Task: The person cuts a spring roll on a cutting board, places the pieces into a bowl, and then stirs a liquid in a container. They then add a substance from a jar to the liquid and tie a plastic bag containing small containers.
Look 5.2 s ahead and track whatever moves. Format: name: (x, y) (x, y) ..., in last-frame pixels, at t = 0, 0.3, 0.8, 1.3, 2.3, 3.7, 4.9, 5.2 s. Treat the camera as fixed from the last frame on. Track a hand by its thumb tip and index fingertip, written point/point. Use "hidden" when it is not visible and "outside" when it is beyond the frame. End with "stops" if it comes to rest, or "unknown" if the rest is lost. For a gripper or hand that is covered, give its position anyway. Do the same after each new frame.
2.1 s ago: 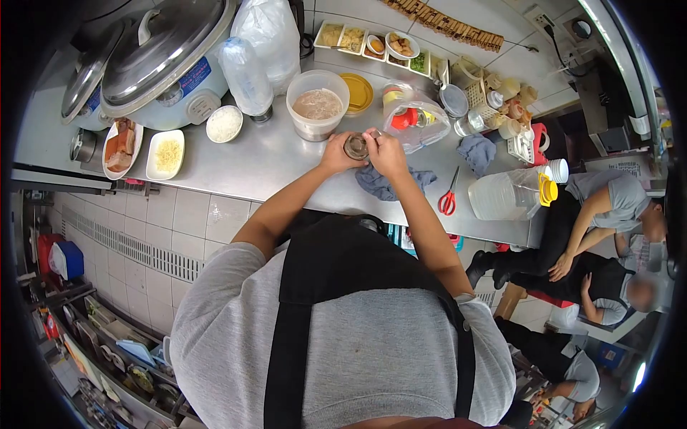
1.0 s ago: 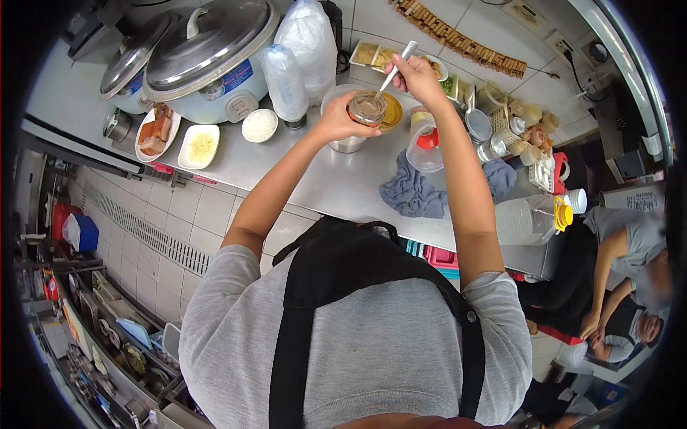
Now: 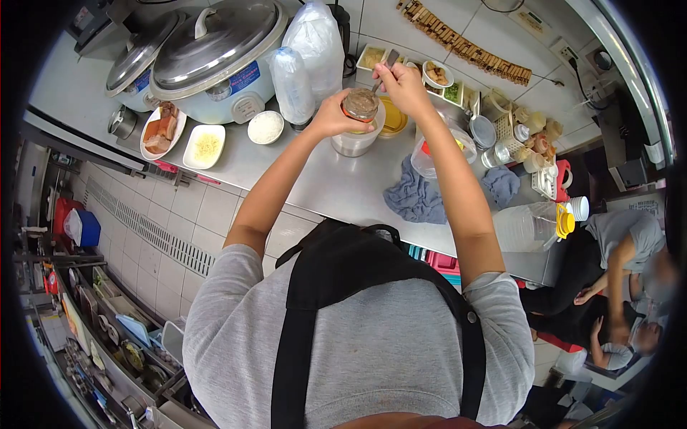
small glass jar with yellow and red label: (360, 106) (359, 104) (357, 102) (358, 105) (338, 99) (335, 97) (443, 157) (442, 156)
metal spoon: (383, 73) (381, 77) (385, 73) (380, 76) (388, 95) (373, 112) (353, 104) (353, 104)
clear plastic bag holding small containers: (442, 153) (442, 153) (442, 153) (442, 153) (442, 153) (442, 153) (458, 150) (455, 149)
left hand: (369, 129)/(363, 99) (370, 125)/(360, 96) (369, 121)/(358, 94) (368, 125)/(359, 97) (336, 117)/(333, 89) (348, 107)/(334, 96) (441, 163)/(446, 146) (418, 150)/(420, 137)
right hand: (375, 67)/(377, 80) (375, 65)/(373, 79) (385, 61)/(379, 72) (372, 67)/(371, 81) (397, 86)/(392, 92) (374, 100)/(377, 100) (468, 168)/(468, 177) (471, 164)/(473, 173)

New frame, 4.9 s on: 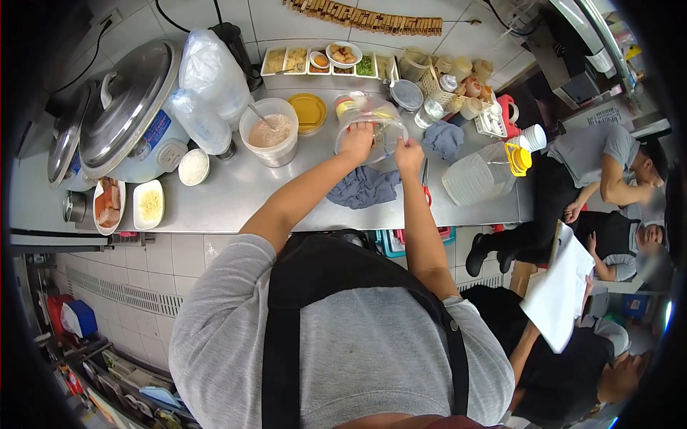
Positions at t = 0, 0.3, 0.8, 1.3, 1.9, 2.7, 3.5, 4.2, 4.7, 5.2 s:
clear plastic bag holding small containers: (374, 127) (369, 126) (383, 113) (371, 144) (378, 142) (360, 156) (493, 128) (375, 160) (386, 151) (366, 140)
left hand: (370, 142)/(369, 123) (341, 137)/(339, 123) (360, 88)/(355, 84) (402, 133)/(401, 121) (401, 147)/(410, 114) (383, 153)/(384, 145) (448, 108)/(456, 102) (397, 117)/(400, 112) (386, 112)/(389, 105) (378, 119)/(378, 113)
right hand: (399, 137)/(402, 146) (401, 132)/(407, 139) (450, 117)/(451, 111) (395, 110)/(388, 106) (364, 103)/(371, 91) (395, 156)/(403, 156) (420, 128)/(409, 148) (409, 99)/(413, 96) (395, 96)/(398, 112) (377, 125)/(387, 118)

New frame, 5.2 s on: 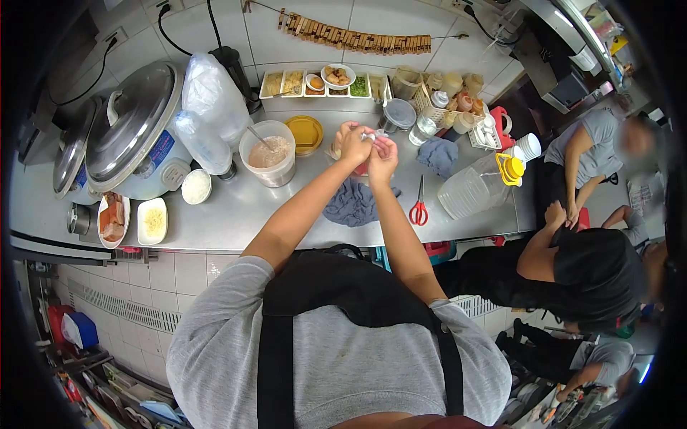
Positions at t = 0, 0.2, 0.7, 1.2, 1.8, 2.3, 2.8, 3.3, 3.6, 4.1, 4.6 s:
clear plastic bag holding small containers: (360, 159) (362, 159) (365, 159) (365, 162) (365, 159) (363, 161) (363, 162) (363, 163) (368, 159) (375, 156) (379, 149)
left hand: (371, 138)/(371, 132) (374, 138)/(374, 132) (373, 141)/(374, 136) (373, 145)/(372, 139) (373, 142)/(373, 137) (373, 139)/(373, 131) (374, 140)/(370, 141) (375, 155)/(374, 147) (378, 146)/(380, 141) (387, 164)/(393, 160) (377, 174)/(387, 167)
right hand: (370, 144)/(379, 137) (373, 143)/(384, 141) (377, 141)/(383, 143) (376, 144)/(383, 144) (376, 140)/(377, 140) (375, 138)/(376, 139) (375, 142)/(379, 143) (385, 142)/(386, 149) (394, 146)/(392, 152) (381, 205)/(392, 201) (410, 225)/(424, 222)

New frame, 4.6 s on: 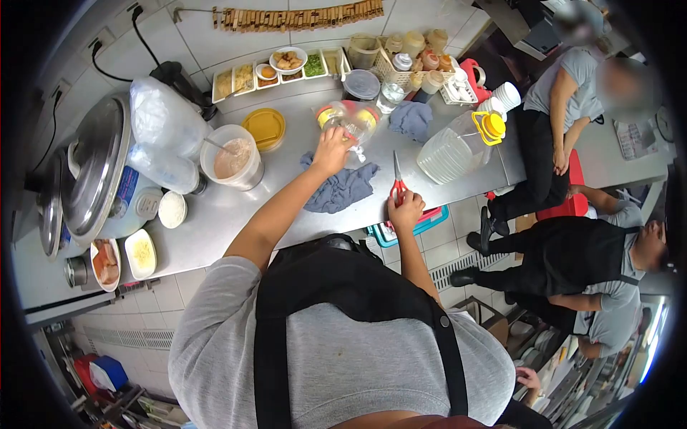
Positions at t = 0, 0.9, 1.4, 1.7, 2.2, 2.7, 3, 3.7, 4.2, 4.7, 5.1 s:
metal spoon: (219, 146) (219, 146) (219, 146) (219, 146) (219, 146) (219, 146) (216, 144) (215, 156) (228, 151) (210, 152) (226, 160)
red-handled scissors: (398, 184) (536, 119) (486, 70) (483, 64) (479, 55) stops
left hand: (347, 154)/(356, 145) (362, 126)/(362, 113) (335, 124)/(329, 113) (324, 130)/(319, 119) (336, 135)/(334, 125) (278, 200)/(279, 191) (229, 214)/(227, 208) (245, 183)/(203, 163) stops
right hand: (393, 199)/(407, 193) (539, 134)/(542, 131) (487, 70)/(488, 70) (483, 58)/(484, 59) (510, 66)/(506, 62) (292, 122)/(286, 123) (213, 149)/(221, 141) (208, 160)/(214, 157) (223, 149)/(229, 146) (204, 149)/(208, 147) (216, 155)/(222, 154)

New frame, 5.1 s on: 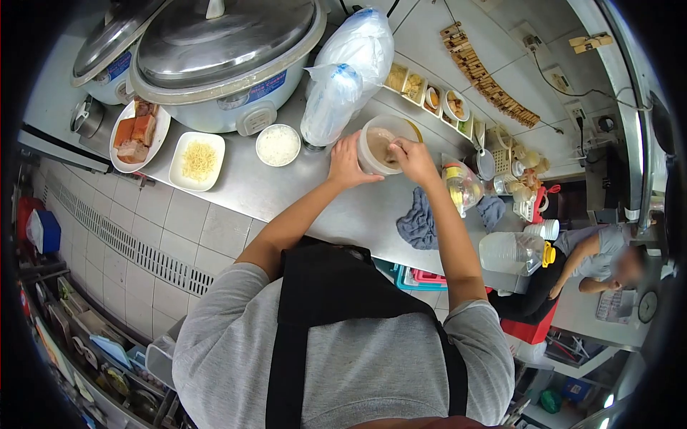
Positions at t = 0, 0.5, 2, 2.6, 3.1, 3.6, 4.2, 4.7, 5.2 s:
metal spoon: (391, 154) (396, 142) (388, 131) (395, 123) (405, 153) (405, 153) (405, 153) (405, 153) (398, 151)
small white bowl of spring roll pieces: (455, 105) (455, 105) (455, 105) (455, 105) (453, 105) (483, 185) (511, 280) (524, 272) (524, 272)
left hand: (380, 179)/(359, 131) (380, 176)/(359, 129) (378, 175)/(361, 126) (379, 176)/(361, 125) (359, 191)/(339, 155) (373, 205)/(362, 182) (376, 194)/(360, 179) (374, 196)/(354, 171) (389, 176)/(360, 132)
right hand: (392, 146)/(391, 147) (397, 137)/(398, 135) (394, 128)/(393, 128) (413, 111)/(419, 117) (452, 112)/(446, 119) (486, 200)/(480, 204) (505, 285)/(500, 286) (565, 283)/(568, 285) (410, 152)/(414, 143)

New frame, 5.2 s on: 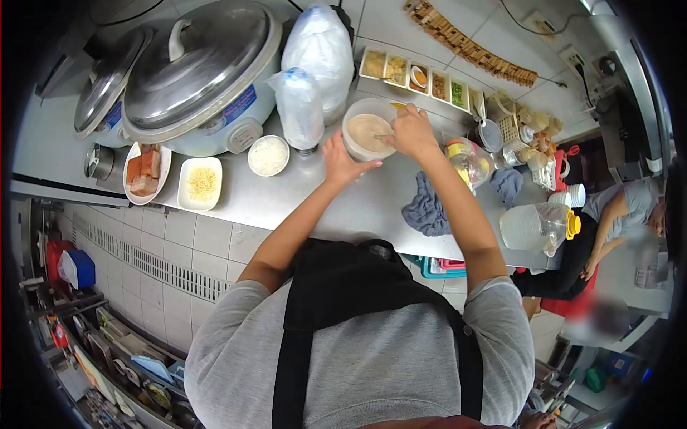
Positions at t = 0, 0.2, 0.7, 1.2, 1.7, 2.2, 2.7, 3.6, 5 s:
metal spoon: (383, 138) (382, 136) (372, 120) (365, 126) hidden hidden hidden hidden hidden
right hand: (393, 137)/(396, 126) (391, 131)/(393, 127) (384, 120)/(387, 122) (376, 121)/(378, 121) (382, 141)/(387, 135) (381, 125)/(383, 120) (369, 145)/(369, 135) (373, 130)/(373, 123) (373, 131)/(373, 124)

